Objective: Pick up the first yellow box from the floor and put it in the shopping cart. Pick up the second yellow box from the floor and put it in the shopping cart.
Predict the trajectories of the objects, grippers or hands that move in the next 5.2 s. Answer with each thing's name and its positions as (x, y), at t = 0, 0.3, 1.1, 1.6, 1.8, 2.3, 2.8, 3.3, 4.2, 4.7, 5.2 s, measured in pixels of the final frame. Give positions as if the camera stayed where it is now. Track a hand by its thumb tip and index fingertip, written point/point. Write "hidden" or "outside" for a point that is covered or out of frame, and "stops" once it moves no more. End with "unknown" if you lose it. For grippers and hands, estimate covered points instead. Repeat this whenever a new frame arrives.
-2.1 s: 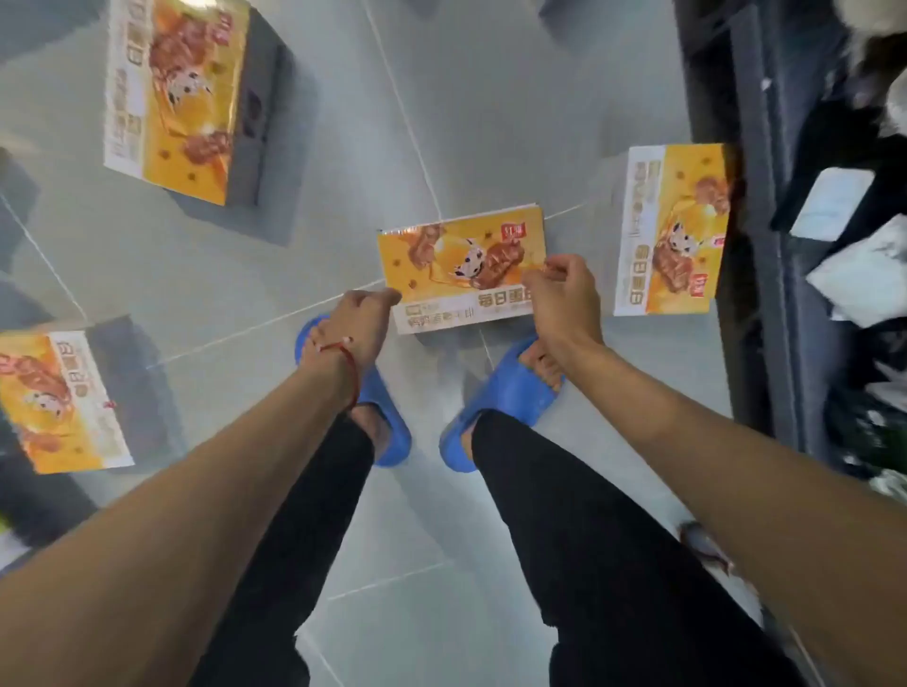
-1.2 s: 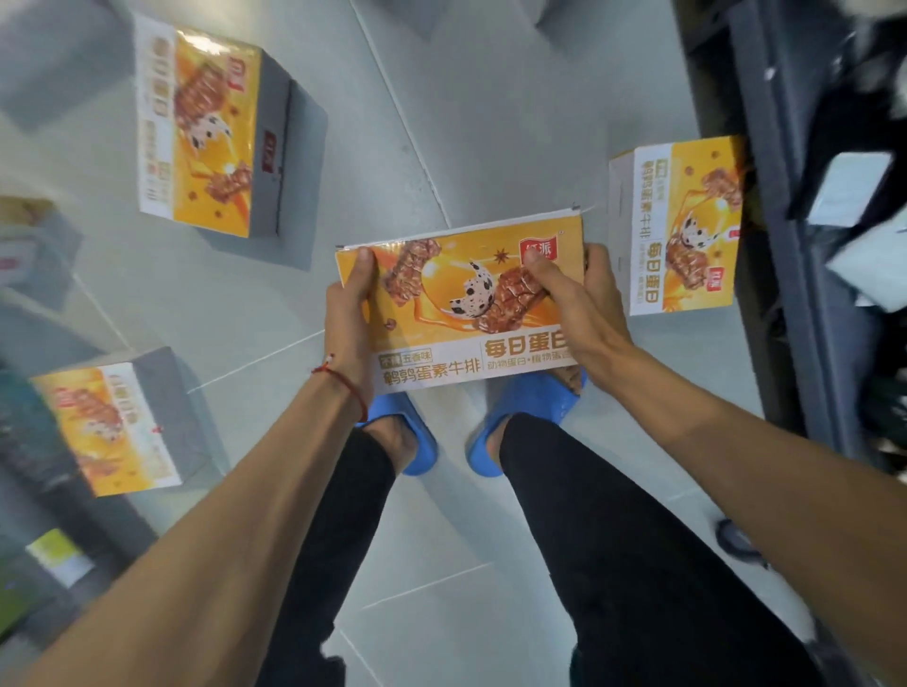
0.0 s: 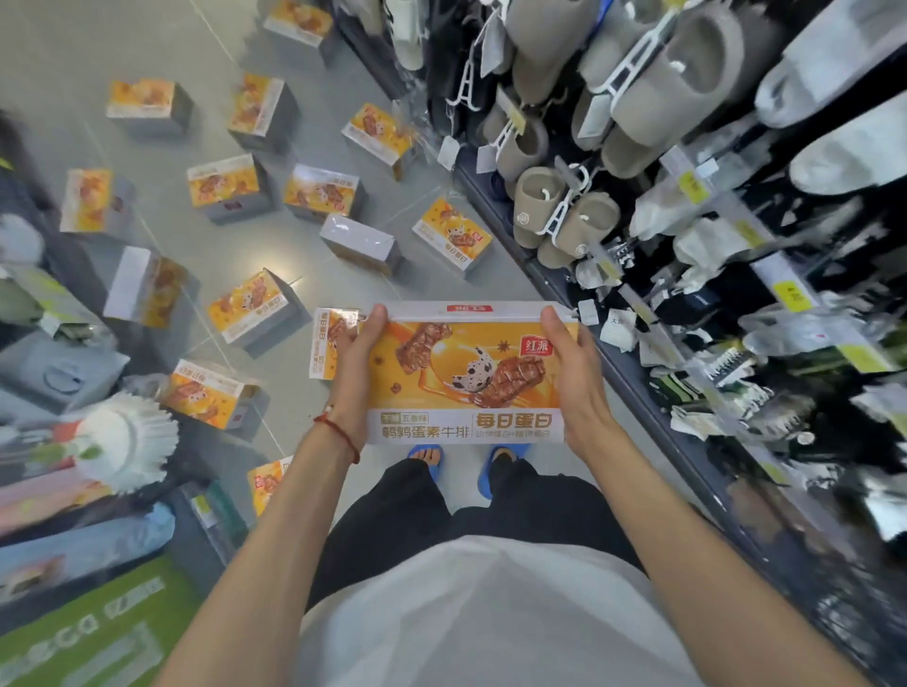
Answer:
yellow and white snack box: (468, 374) (475, 418) outside outside outside outside outside outside outside stops
left hand: (391, 302)/(397, 330) (423, 334)/(417, 347) outside outside outside outside outside outside outside outside outside
right hand: (541, 304)/(555, 312) (564, 404)/(578, 404) outside outside outside outside outside outside outside outside outside

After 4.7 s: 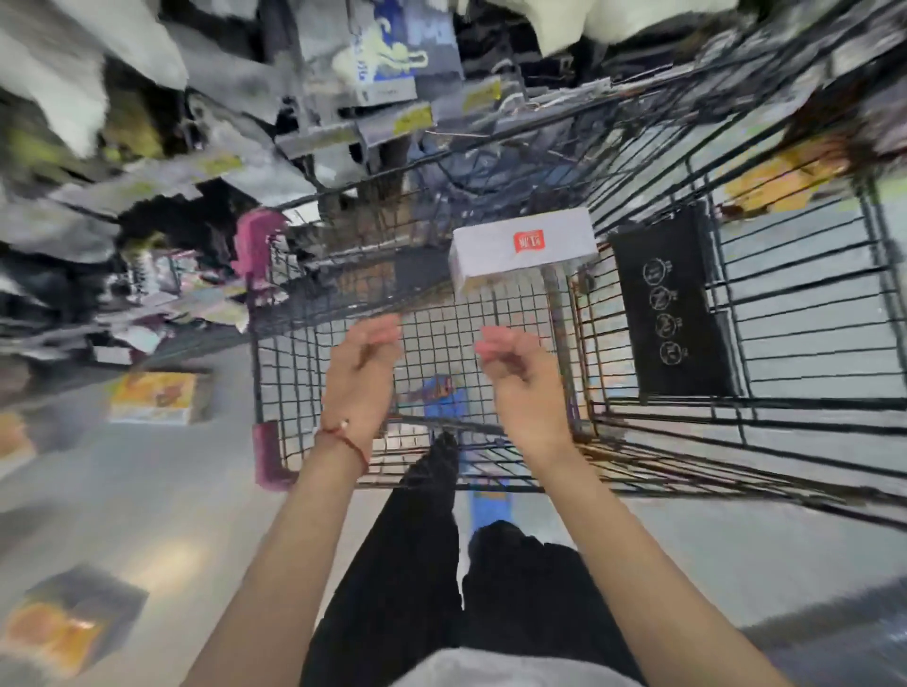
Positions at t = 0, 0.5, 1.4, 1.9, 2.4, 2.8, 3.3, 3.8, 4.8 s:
yellow and white snack box: (156, 397) (156, 397) (156, 397) (156, 397) (156, 397) (156, 397) (156, 397) (153, 399) outside
left hand: (398, 346)/(404, 322) (252, 616)/(252, 582) outside outside outside outside (104, 408)/(95, 408) (127, 393)/(121, 395) outside
right hand: (493, 371)/(476, 347) (358, 567)/(332, 554) outside outside outside (32, 462)/(36, 451) (158, 418)/(165, 412) (157, 387)/(180, 389) outside/(20, 467)

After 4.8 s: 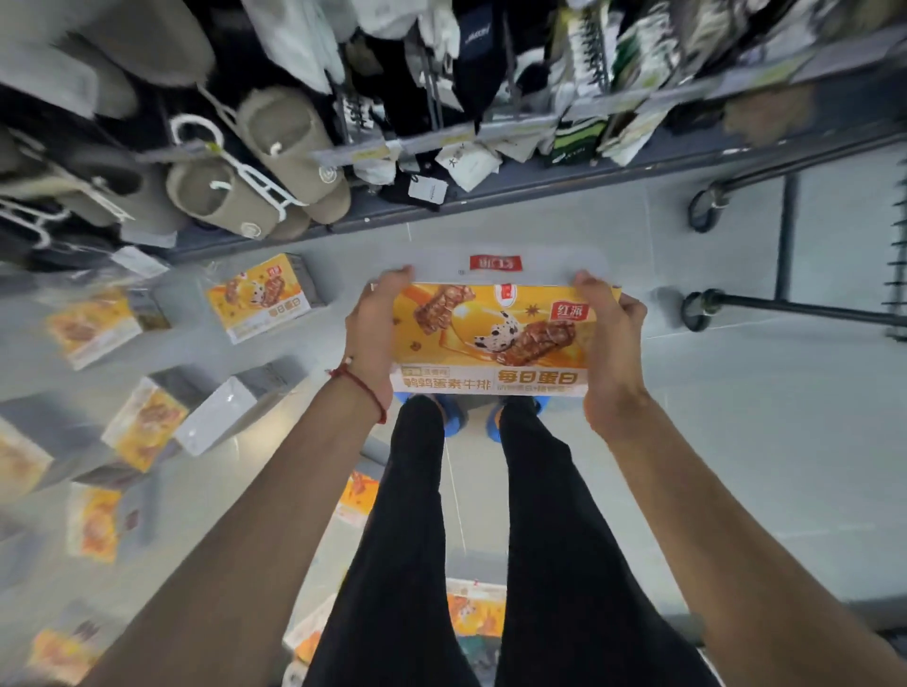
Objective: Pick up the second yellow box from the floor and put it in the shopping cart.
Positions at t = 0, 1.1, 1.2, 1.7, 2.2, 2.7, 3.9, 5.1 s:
yellow and white snack box: (490, 323) (851, 490) outside outside outside outside outside outside
left hand: (414, 267)/(418, 285) (896, 352)/(787, 264) outside outside unknown
right hand: (576, 282)/(591, 296) outside outside outside unknown

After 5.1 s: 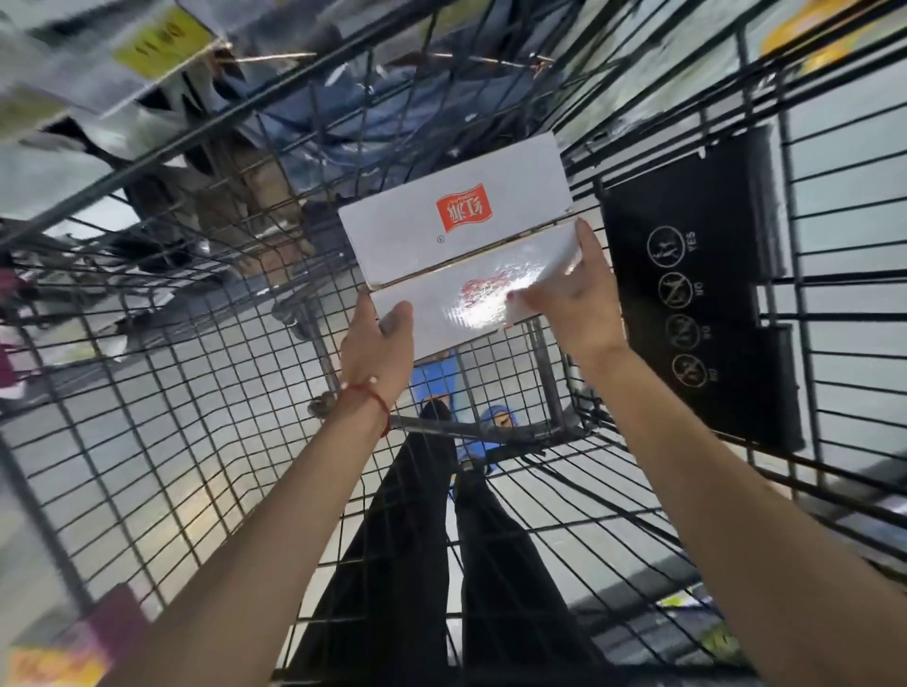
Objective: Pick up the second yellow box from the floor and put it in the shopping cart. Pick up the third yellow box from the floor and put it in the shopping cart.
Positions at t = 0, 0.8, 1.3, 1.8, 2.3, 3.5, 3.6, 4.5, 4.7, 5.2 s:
left hand: (406, 303)/(381, 290) (372, 616)/(367, 589) outside outside outside outside outside outside outside (73, 677)/(94, 671)
right hand: (517, 289)/(546, 235) (536, 553)/(515, 524) outside outside outside outside outside outside outside (24, 679)/(26, 667)

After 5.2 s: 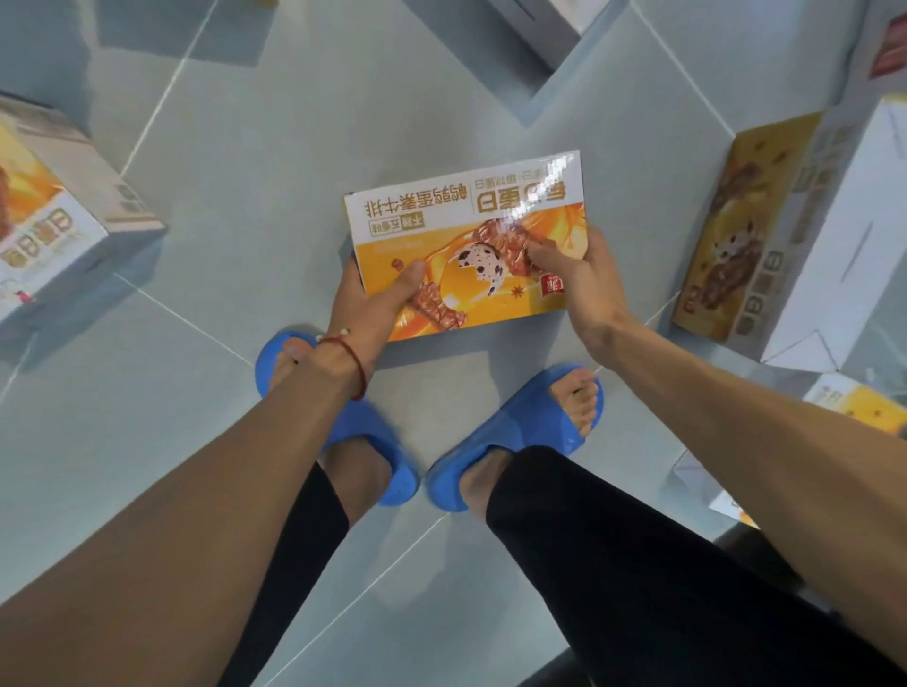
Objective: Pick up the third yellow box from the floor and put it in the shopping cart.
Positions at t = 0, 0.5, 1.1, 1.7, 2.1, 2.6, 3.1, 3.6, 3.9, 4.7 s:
yellow and white snack box: (468, 245) (475, 322) hidden hidden hidden hidden hidden hidden hidden hidden
left hand: (422, 270)/(398, 251) (328, 321)/(311, 269) unknown
right hand: (525, 251)/(545, 228) (629, 376)/(668, 347) unknown

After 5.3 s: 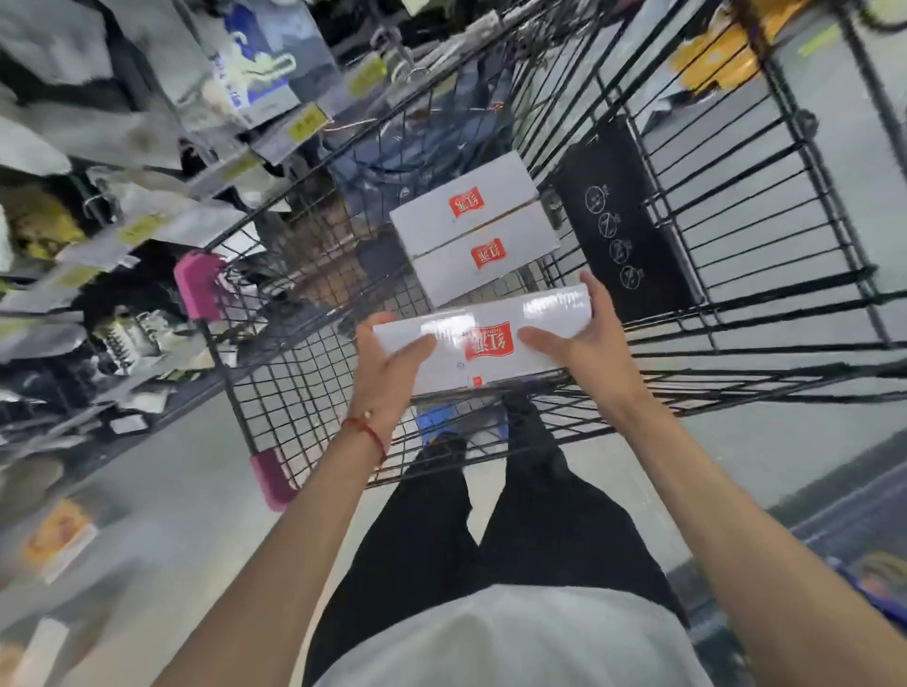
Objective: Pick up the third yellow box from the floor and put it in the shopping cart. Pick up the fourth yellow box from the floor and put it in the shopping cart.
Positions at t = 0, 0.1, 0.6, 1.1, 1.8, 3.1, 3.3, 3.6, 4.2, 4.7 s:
yellow and white snack box: (483, 340) (490, 330) (496, 309) (503, 298) (505, 298) (452, 392) (452, 392) (452, 392) hidden hidden
left hand: (428, 341)/(397, 318) (439, 338)/(407, 318) (459, 312)/(422, 315) (461, 310)/(440, 308) (461, 312)/(435, 304) outside outside outside outside outside
right hand: (521, 334)/(568, 272) (525, 325)/(564, 272) (523, 299)/(543, 254) (528, 289)/(540, 250) (538, 289)/(544, 253) outside outside outside outside outside

